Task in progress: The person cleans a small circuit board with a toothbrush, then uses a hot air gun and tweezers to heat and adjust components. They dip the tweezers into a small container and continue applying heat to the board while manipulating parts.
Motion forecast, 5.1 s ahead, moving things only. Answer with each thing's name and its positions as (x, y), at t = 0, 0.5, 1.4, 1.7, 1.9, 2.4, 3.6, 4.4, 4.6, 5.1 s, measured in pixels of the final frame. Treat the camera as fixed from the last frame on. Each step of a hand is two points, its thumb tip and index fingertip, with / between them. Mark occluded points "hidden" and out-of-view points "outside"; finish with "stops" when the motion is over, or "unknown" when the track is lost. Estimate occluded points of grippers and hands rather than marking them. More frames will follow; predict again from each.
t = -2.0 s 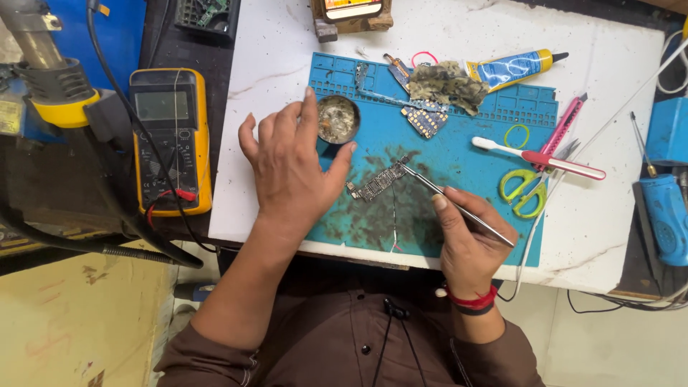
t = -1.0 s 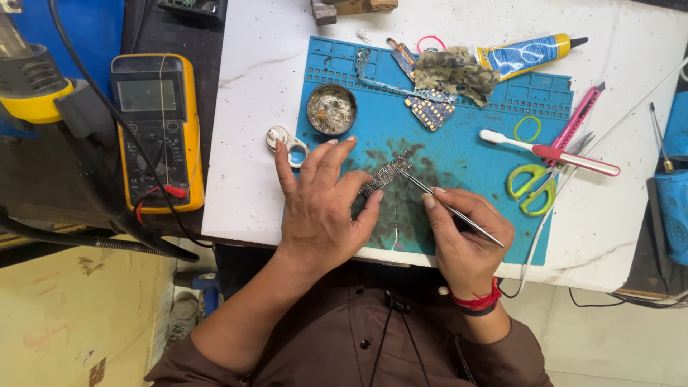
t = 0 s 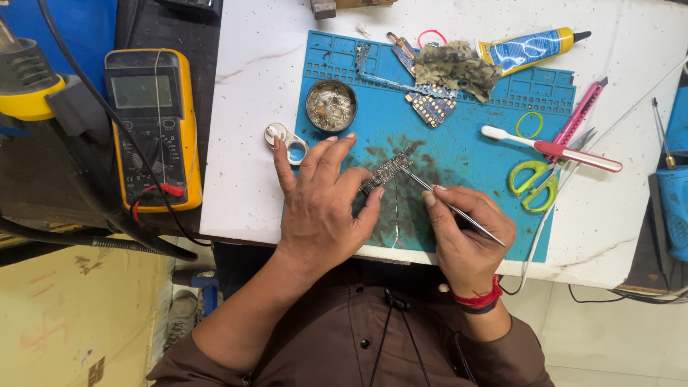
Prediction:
metal tweezers: (453, 206) (452, 207) (454, 206) (452, 205) (455, 207) (453, 207) (290, 223) (345, 275) outside (305, 172)
soldering iron: hidden hidden hidden hidden hidden hidden hidden (383, 8) (505, 53) (420, 131)
small dark circuit board: (387, 171) (387, 172) (387, 171) (388, 171) (388, 171) (387, 173) (370, 179) (370, 179) (370, 179) (378, 178)
left hand: (379, 193)/(363, 180) (380, 193)/(363, 180) (380, 194)/(363, 181) (380, 194)/(363, 181) (379, 194)/(363, 180) (380, 195)/(363, 181) (339, 200)/(324, 191) (372, 260)/(372, 252) (395, 369)/(400, 363) (353, 176)/(344, 158)
right hand: (430, 198)/(439, 187) (430, 198)/(439, 187) (431, 198)/(438, 188) (432, 197)/(439, 188) (431, 198)/(439, 189) (432, 198)/(440, 189) (345, 107)/(342, 60) outside (460, 104)/(461, 67) (409, 188)/(406, 156)

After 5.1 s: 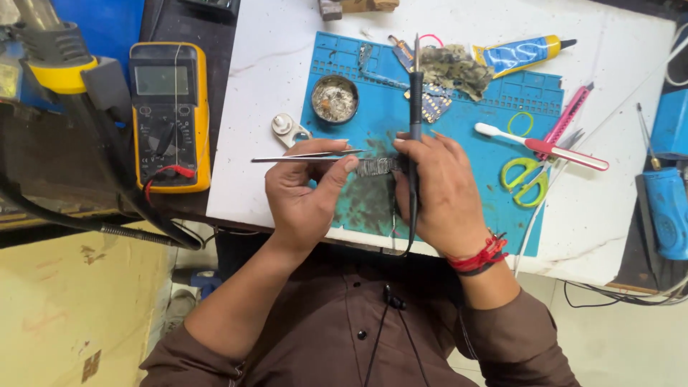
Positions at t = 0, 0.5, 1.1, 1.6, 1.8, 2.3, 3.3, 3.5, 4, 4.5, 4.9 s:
metal tweezers: (307, 157) (337, 165) (348, 177) stops
soldering iron: (415, 124) (464, 200) (462, 230) stops
left hand: (352, 162)/(344, 145) (372, 173)/(366, 168) (381, 178)/(369, 169) stops
right hand: (404, 178)/(401, 145) (463, 198)/(476, 181) (436, 214)/(445, 207) stops

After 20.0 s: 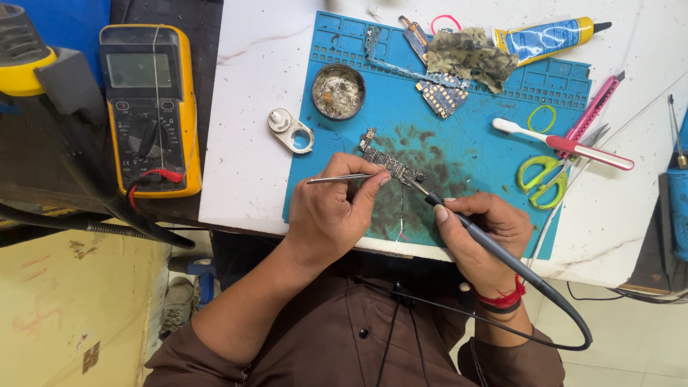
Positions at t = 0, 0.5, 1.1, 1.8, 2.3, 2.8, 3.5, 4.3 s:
metal tweezers: (347, 178) (347, 177) (348, 178) (292, 196) (172, 329) (236, 300) (521, 223) (500, 205)
left hand: (385, 177)/(371, 170) (385, 176)/(370, 170) (385, 176)/(370, 170) (336, 191)/(319, 177) (222, 314)/(187, 298) (285, 290)/(263, 272) (420, 242)/(402, 183) (397, 215)/(391, 200)

